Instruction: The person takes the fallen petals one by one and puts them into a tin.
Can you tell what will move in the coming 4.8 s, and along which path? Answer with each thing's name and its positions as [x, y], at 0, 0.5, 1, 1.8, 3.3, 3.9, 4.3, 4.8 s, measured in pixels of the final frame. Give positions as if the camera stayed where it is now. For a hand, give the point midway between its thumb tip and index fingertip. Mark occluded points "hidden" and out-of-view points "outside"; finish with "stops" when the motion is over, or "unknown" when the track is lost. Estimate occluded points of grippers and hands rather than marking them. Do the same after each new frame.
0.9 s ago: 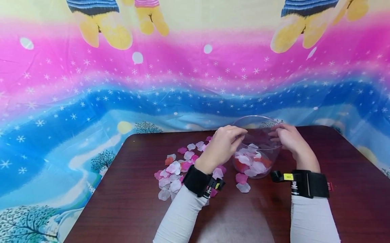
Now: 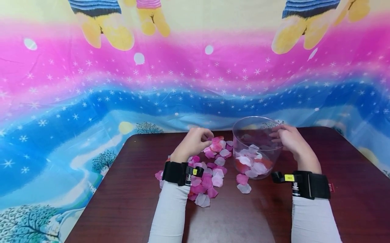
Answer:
pale pink petal: [225, 153] [225, 153] [225, 153] hidden [243, 129] [255, 136] [257, 134] [252, 153]
left hand: [214, 140] [222, 157] [224, 159] [222, 158] [238, 136] [250, 140] [250, 140] [246, 137]

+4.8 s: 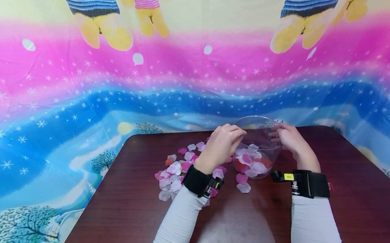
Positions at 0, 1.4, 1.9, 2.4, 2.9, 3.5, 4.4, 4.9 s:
bright pink petal: [242, 178] [242, 178] hidden hidden hidden hidden [248, 136] [260, 168]
white petal: [244, 188] [244, 188] [246, 188] [243, 191] [234, 176] [237, 138] [253, 130] hidden
left hand: [246, 137] [238, 174] [249, 191] [244, 194] [236, 178] [237, 139] [251, 134] [236, 131]

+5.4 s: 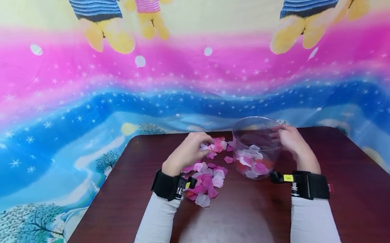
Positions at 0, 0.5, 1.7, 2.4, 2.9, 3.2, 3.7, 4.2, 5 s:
light lilac-pink petal: [221, 170] [221, 170] [221, 170] [221, 170] [221, 176] [220, 175] [218, 174] [215, 168] [235, 136]
left hand: [214, 148] [217, 163] [220, 172] [224, 174] [224, 172] [221, 173] [221, 173] [219, 165] [234, 136]

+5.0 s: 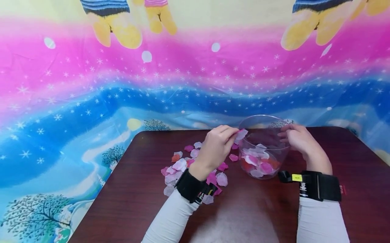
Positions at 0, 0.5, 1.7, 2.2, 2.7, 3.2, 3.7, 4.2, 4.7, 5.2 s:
clear plastic tub: [263, 147] [263, 147] [263, 147] [263, 147] [263, 147] [263, 147] [260, 154] [258, 157] stops
light lilac-pink petal: [241, 135] [252, 142] hidden hidden hidden hidden hidden hidden hidden hidden
deep pink petal: hidden hidden hidden hidden hidden hidden hidden [214, 139] [241, 143] [241, 151]
left hand: [239, 135] [250, 140] [224, 134] [205, 137] [213, 158] [211, 166] [210, 154] [214, 141] [239, 145] [242, 147]
right hand: [286, 132] [285, 134] [285, 132] [285, 133] [285, 133] [285, 133] [279, 135] [275, 137] stops

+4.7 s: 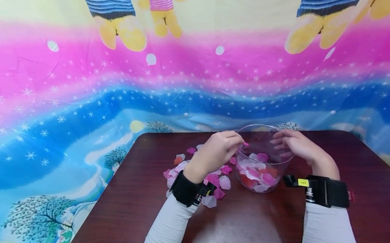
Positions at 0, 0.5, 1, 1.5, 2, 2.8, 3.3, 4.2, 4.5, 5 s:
deep pink petal: [246, 144] [245, 152] hidden hidden hidden hidden hidden hidden hidden hidden
red and white petals: hidden hidden hidden hidden hidden [216, 141] [234, 134] [253, 172] stops
left hand: [244, 147] [246, 149] [223, 143] [218, 166] [218, 161] [215, 141] [228, 135] [240, 144] [230, 150] [226, 170]

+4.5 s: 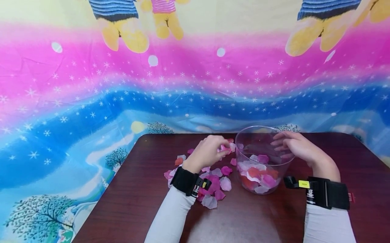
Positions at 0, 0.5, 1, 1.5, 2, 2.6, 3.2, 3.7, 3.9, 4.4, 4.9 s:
magenta petal: [226, 171] [226, 171] [226, 171] [226, 171] [228, 174] [217, 150] [237, 144] [243, 157] [244, 174] stops
left hand: [231, 151] [226, 171] [228, 172] [226, 170] [228, 173] [222, 150] [233, 144] [242, 149] [237, 148] [223, 158] [220, 169]

